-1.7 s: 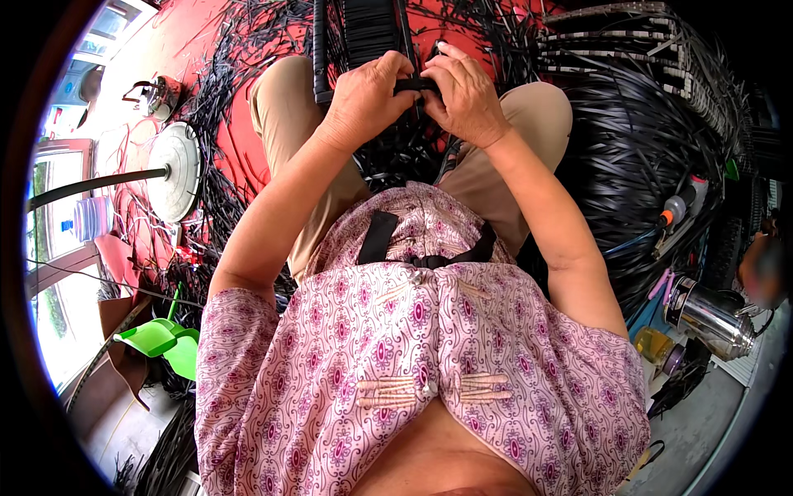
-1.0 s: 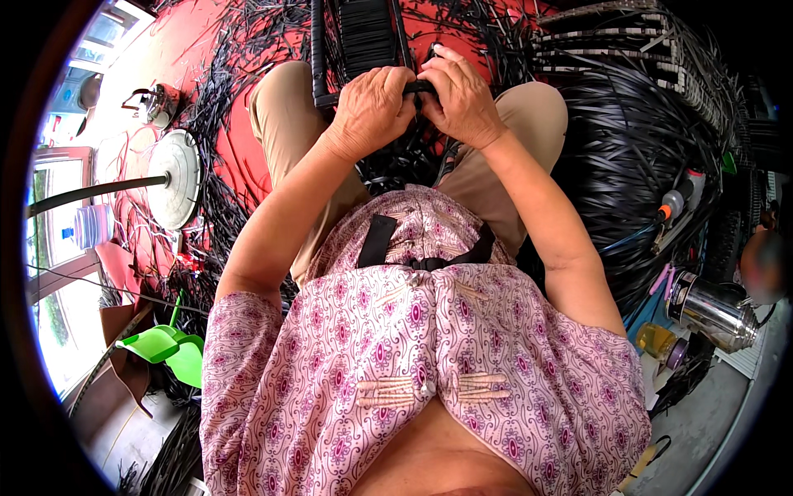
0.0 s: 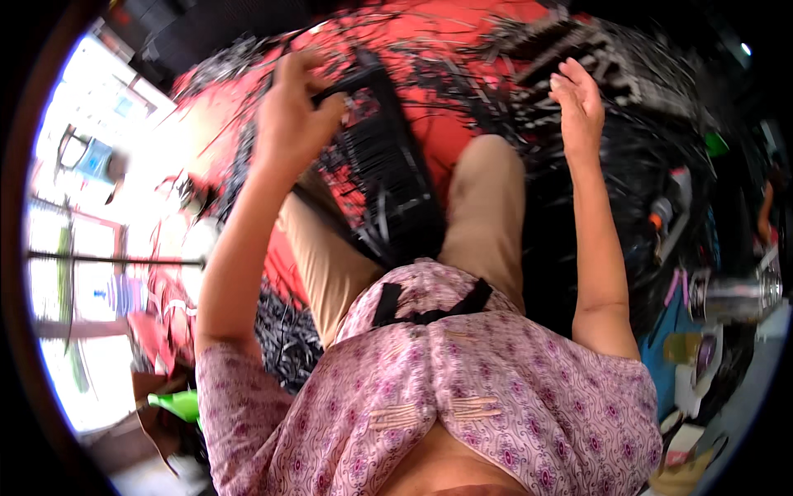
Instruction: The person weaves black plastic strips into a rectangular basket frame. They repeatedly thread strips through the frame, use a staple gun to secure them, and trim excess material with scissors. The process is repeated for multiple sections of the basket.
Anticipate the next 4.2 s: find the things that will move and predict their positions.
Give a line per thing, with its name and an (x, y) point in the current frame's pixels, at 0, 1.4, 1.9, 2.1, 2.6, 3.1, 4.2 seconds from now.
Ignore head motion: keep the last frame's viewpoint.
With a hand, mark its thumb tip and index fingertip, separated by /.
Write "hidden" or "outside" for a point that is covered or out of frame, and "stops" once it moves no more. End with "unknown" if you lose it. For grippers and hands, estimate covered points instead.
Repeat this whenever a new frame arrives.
black woven basket frame: (369, 155) (348, 168) (347, 178) (348, 180) (345, 180) (345, 180) (344, 195)
gray pneumatic staple gun: (669, 208) (686, 143) (430, 165) (430, 160) (426, 159) (424, 147) (670, 210)
left hand: (335, 96)/(315, 67) (353, 99)/(336, 63) (355, 103)/(340, 67) (357, 103)/(342, 65) (357, 101)/(341, 65) (358, 99)/(341, 65) (348, 64)/(323, 71)
right hand: (554, 79)/(565, 61) (653, 173)/(681, 147) (466, 182)/(453, 124) (476, 172)/(450, 119) (491, 166)/(443, 119) (490, 144)/(451, 110) (689, 191)/(701, 189)

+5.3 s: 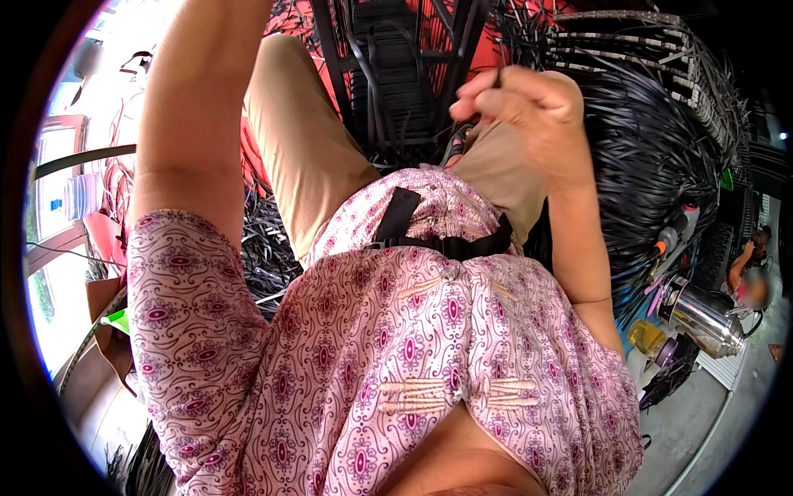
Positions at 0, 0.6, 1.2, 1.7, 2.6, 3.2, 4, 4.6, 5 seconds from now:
black woven basket frame: (394, 68) (414, 24) (423, 15) (436, 13) (417, 34) (420, 30) (430, 26) (408, 36) (411, 35)
black plastic strip: (498, 79) outside outside outside outside outside outside outside outside
right hand: (477, 91)/(462, 95) outside outside outside (529, 20)/outside outside outside (477, 26)/(478, 5) outside

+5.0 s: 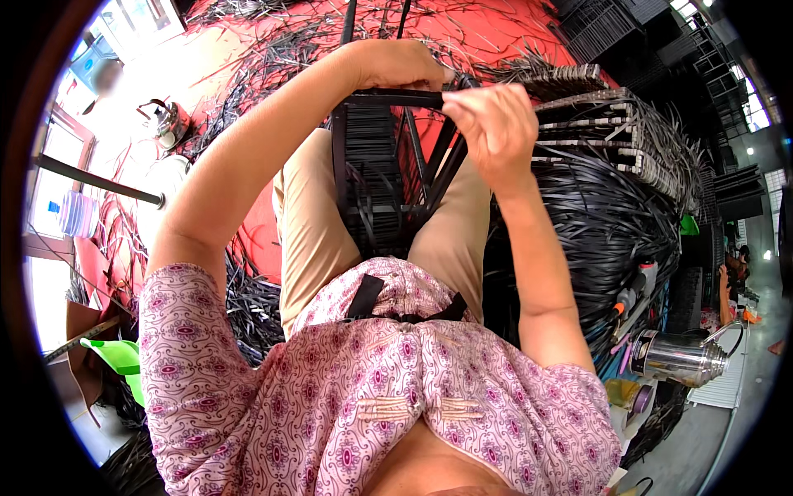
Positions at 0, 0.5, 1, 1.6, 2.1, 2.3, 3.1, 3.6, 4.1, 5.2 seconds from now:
black woven basket frame: (384, 149) (398, 152) (396, 149) (380, 150) (385, 149) (384, 145) (410, 144) (395, 148) (387, 144) (387, 149)
gray pneumatic staple gun: (637, 290) (637, 290) (637, 290) (637, 290) (637, 290) (637, 290) (637, 290) (634, 288) (637, 286) (565, 237)
black plastic strip: (447, 89) (430, 51) (437, 71) (446, 106) (439, 80) (431, 77) (428, 77) (425, 77) (430, 85) (435, 75)
left hand: (449, 77)/(430, 93) (435, 104)/(439, 79) (434, 105)/(423, 86) (453, 97)/(428, 114) (433, 84)/(425, 96) (419, 94)/(410, 91) (412, 77)/(396, 80) (427, 84)/(409, 89) (422, 87)/(407, 83) (429, 83)/(417, 86)
right hand: (444, 102)/(456, 97) (430, 71)/(428, 77) (426, 54)/(425, 48) (432, 142)/(435, 126) (431, 91)/(443, 87) (429, 85)/(438, 86) (618, 213)/(633, 211) (632, 275)/(641, 281) (637, 271)/(632, 276) (550, 247)/(576, 226)

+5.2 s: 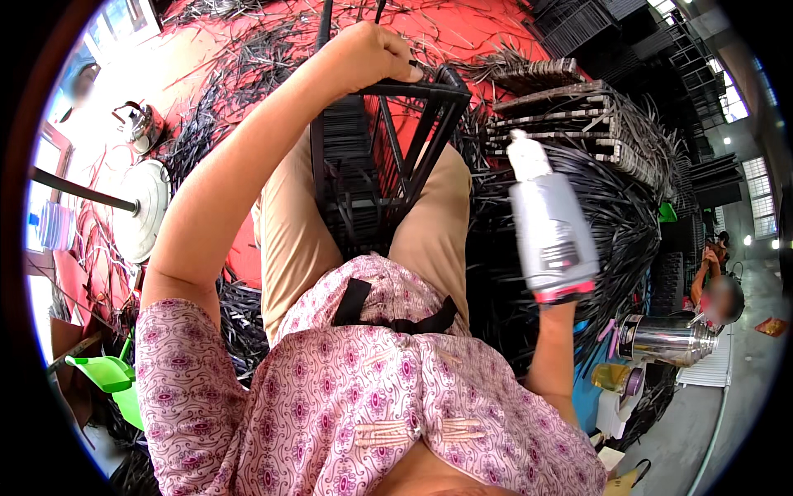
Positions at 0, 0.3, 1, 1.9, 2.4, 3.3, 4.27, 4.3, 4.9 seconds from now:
black woven basket frame: (368, 143) (365, 141) (359, 143) (378, 147) (397, 142) (394, 144) (402, 115) stops
gray pneumatic staple gun: (551, 226) (448, 193) (442, 178) (616, 203) (625, 234) (619, 243) stops
pink-handled scissors: (610, 334) (610, 334) (610, 334) (610, 334) (610, 334) (618, 329) (509, 177) (508, 176) (459, 109)
black plastic strip: (418, 67) (418, 69) (416, 69) hidden hidden hidden hidden hidden (413, 88)
left hand: (412, 75)/(399, 78) (412, 77)/(402, 77) (414, 77)/(404, 77) (387, 95)/(383, 78) (390, 87)/(400, 79) (390, 86)/(404, 79) (472, 147)/(476, 128) (469, 149)/(471, 132) (470, 236)/(467, 247)
right hand: (536, 236)/(561, 214) (473, 203)/(478, 170) (461, 194)/(468, 160) (595, 196)/(601, 192) (615, 210)/(622, 226) (616, 329)/(614, 333) (465, 230)/(488, 156) (458, 229)/(484, 156) (464, 133)/(480, 83)

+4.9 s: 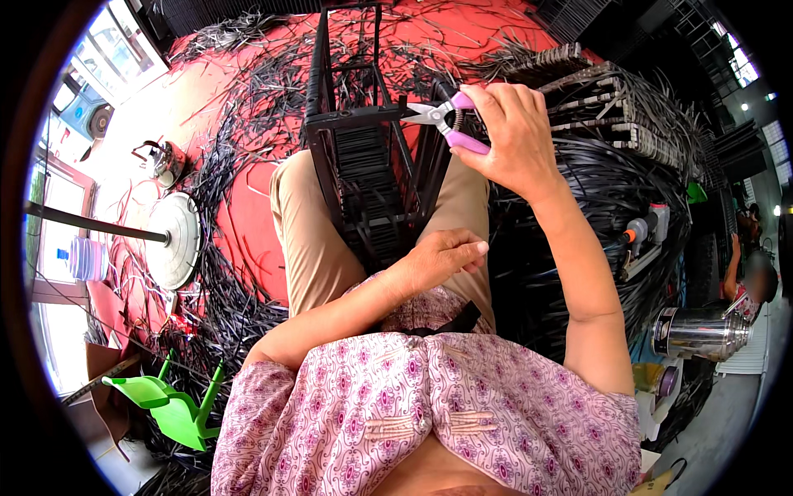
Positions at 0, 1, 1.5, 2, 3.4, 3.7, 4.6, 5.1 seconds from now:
black woven basket frame: (372, 155) (384, 168) (372, 158) (365, 152) (377, 122) (391, 131) (373, 150) (369, 152)
pink-handled scissors: (449, 120) (632, 175) (650, 297) stops
black plastic strip: hidden hidden (367, 176) (379, 190) (393, 13) (375, 13) (411, 92) (406, 84)
left hand: (483, 245)/(484, 256) (382, 126)/(378, 90) unknown
right hand: (463, 142)/(468, 89) (608, 170)/(645, 161) (621, 222)/(637, 219) (375, 232)/(386, 230) (383, 24)/(391, 30) (384, 36)/(388, 36) (425, 103)/(434, 76) (417, 113)/(398, 99)

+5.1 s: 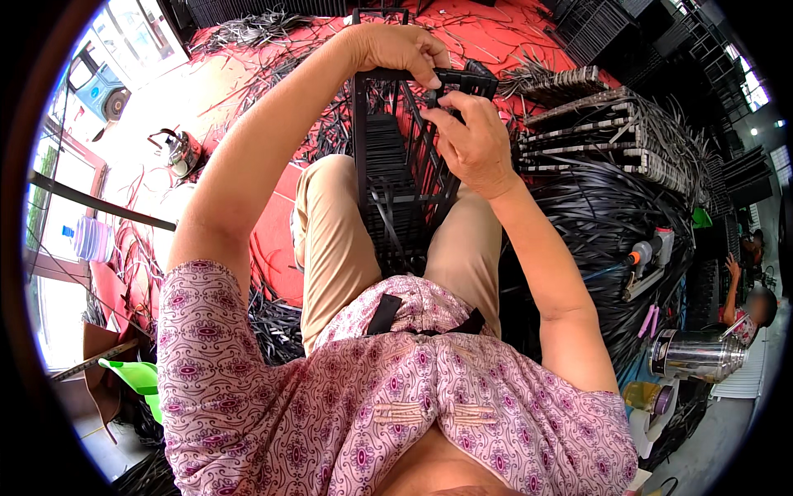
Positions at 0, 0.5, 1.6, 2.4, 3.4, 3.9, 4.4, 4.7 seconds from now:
black woven basket frame: (399, 161) (400, 160) (421, 128) (424, 142) (438, 142) (432, 143) stops
black plastic strip: (432, 97) (419, 148) (430, 117) (417, 25) hidden hidden hidden hidden
left hand: (433, 90)/(444, 80) (439, 82)/(444, 81) (449, 80)/(432, 88) (439, 94)/(443, 69) (420, 87)/(428, 69) (412, 87)/(416, 72) (412, 90)/(418, 80) (413, 92)/(415, 84)
right hand: (445, 127)/(429, 113) (412, 139)/(409, 129) (404, 144)/(411, 147) (407, 41)/(408, 53) (492, 200)/(497, 192) (457, 212)/(460, 208) stops

